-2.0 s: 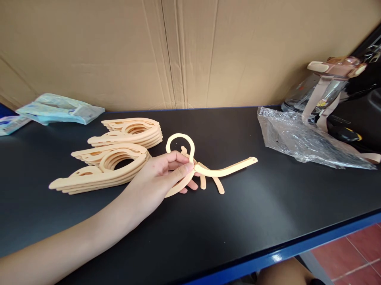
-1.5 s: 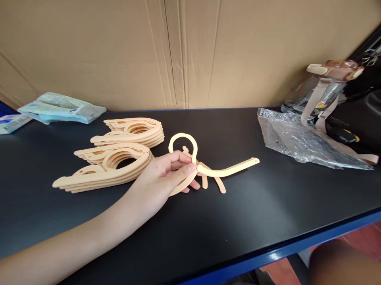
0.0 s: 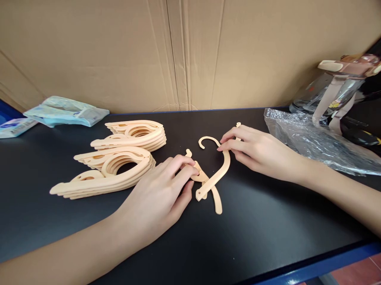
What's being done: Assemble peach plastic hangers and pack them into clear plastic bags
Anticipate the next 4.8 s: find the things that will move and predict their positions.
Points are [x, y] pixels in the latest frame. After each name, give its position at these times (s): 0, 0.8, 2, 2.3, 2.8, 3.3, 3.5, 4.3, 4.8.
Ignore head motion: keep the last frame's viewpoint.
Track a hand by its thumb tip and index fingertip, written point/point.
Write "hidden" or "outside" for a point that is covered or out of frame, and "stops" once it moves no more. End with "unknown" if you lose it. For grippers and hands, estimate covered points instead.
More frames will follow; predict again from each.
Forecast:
peach hanger clip piece: [208, 183] [203, 191] [199, 172] [200, 185] [203, 190] [199, 194] [202, 188] [195, 195] [196, 197]
left hand: [191, 180]/[199, 177] [199, 186]/[193, 186] [173, 182]/[191, 174] [191, 186]/[189, 191] [192, 193]/[197, 195] [201, 198]/[199, 193] [193, 190]/[194, 198] [211, 202]/[190, 203] [207, 202]/[191, 207]
right hand: [232, 152]/[219, 153] [222, 181]/[217, 187] [222, 179]/[215, 185] [221, 183]/[212, 190] [221, 180]/[216, 188] [221, 178]/[215, 184] [221, 178]/[214, 184] [220, 181]/[212, 184] [220, 182]/[212, 187]

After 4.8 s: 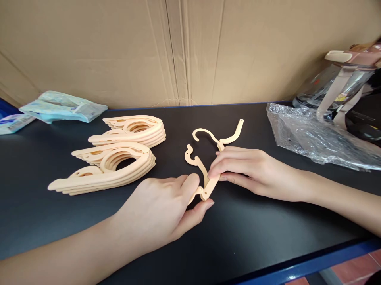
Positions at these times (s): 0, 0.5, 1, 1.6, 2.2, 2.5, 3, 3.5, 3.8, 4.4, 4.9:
peach folding hanger body: [221, 146] [220, 146] [221, 147] [224, 148] [224, 149] [224, 149] [225, 149] [222, 155] [222, 156] [223, 152] [228, 155]
peach hanger clip piece: [196, 192] [195, 194] [195, 194] [197, 191] [196, 193] [195, 193] [195, 194] [196, 206] [128, 202] [132, 195] [131, 192]
left hand: [207, 197]/[191, 203] [208, 198]/[189, 205] [207, 199]/[187, 206] [201, 192]/[189, 203] [203, 193]/[185, 202] [200, 193]/[185, 201] [199, 192]/[185, 203] [198, 205]/[186, 215] [198, 205]/[186, 215] [205, 202]/[195, 204] [219, 226]/[196, 209]
right hand: [221, 178]/[212, 183] [219, 179]/[211, 184] [220, 179]/[212, 183] [219, 180]/[209, 184] [220, 182]/[209, 186] [220, 181]/[210, 185] [220, 182]/[209, 184] [226, 184]/[209, 193] [226, 186]/[207, 194] [221, 187]/[208, 191] [225, 194]/[211, 200]

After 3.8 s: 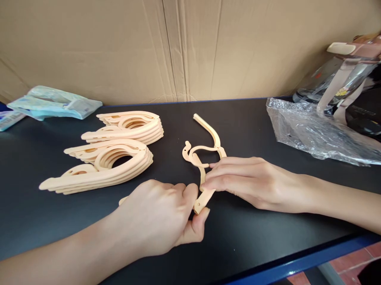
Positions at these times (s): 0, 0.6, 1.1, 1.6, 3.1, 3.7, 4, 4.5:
peach folding hanger body: [221, 153] [222, 149] [227, 152] [229, 170] [230, 170] [223, 158] [222, 158] [215, 147]
peach hanger clip piece: [123, 201] [127, 194] [126, 191] [147, 182] hidden hidden hidden [196, 134]
left hand: [196, 203]/[184, 213] [203, 200]/[193, 202] [217, 224]/[194, 207] [191, 219]/[193, 228] [198, 202]/[222, 194] [191, 193]/[220, 189] [185, 183]/[208, 182] [194, 181]/[204, 178]
right hand: [224, 183]/[206, 192] [220, 184]/[207, 188] [223, 191]/[210, 198] [222, 207]/[213, 176] [218, 198]/[220, 173] [219, 183]/[219, 177] [226, 163]/[219, 165] [225, 149]/[217, 149]

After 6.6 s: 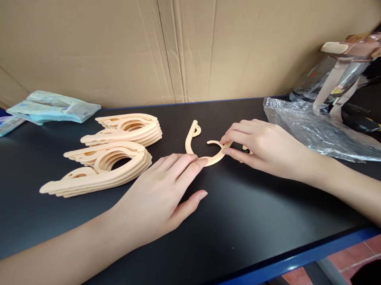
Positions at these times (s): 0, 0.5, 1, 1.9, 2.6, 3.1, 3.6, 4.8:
peach folding hanger body: [204, 159] [194, 162] [187, 172] [179, 158] [172, 162] [163, 164] stops
peach hanger clip piece: [197, 131] [203, 146] [203, 146] [197, 140] [192, 139] [191, 143] [191, 145] [189, 141]
peach hanger clip piece: [245, 148] [252, 140] [252, 140] hidden hidden [229, 166] [227, 168] [226, 185]
left hand: [202, 189]/[206, 164] [205, 202]/[216, 194] [206, 209]/[209, 212] [202, 191]/[200, 177] [203, 209]/[210, 208] [205, 199]/[203, 202] [203, 192]/[201, 198] [200, 194]/[201, 195]
right hand: [226, 149]/[223, 148] [221, 186]/[219, 189] [217, 179]/[203, 162] [220, 164]/[209, 135] unknown

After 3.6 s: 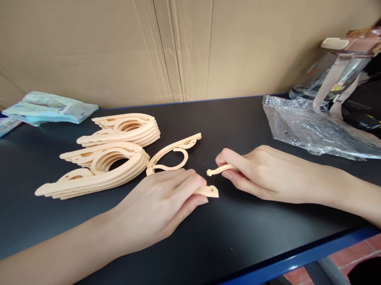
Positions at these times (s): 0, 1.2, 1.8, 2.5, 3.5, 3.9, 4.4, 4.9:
peach folding hanger body: [158, 166] [158, 166] [160, 165] [160, 166] [188, 172] [187, 176] [191, 170] [205, 164]
peach hanger clip piece: [188, 145] [186, 141] [196, 145] [198, 149] [192, 140] [191, 137] [194, 137] [201, 139]
peach hanger clip piece: [225, 168] [225, 186] [225, 195] [230, 199] [215, 160] [221, 181] [220, 164] [220, 150]
left hand: [201, 193]/[199, 198] [198, 195]/[199, 196] [204, 198]/[197, 203] [205, 202]/[198, 206] [196, 173]/[195, 159] [197, 174]/[190, 149] [187, 170]/[196, 148] [189, 171]/[195, 148]
right hand: [228, 174]/[228, 175] [226, 192]/[238, 198] [225, 201]/[234, 198] [221, 229]/[237, 194] [225, 166]/[219, 173] [216, 214]/[215, 183] [227, 184]/[209, 185] [230, 152]/[216, 148]

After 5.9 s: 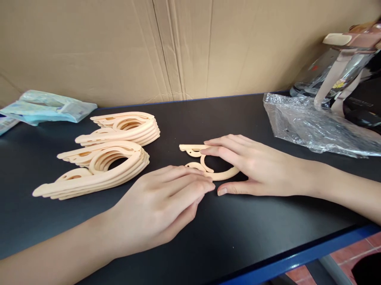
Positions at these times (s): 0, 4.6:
peach folding hanger body: [217, 165] [71, 160]
left hand: [196, 193]/[212, 189] [158, 213]/[175, 176]
right hand: [217, 196]/[201, 155] [210, 176]/[200, 154]

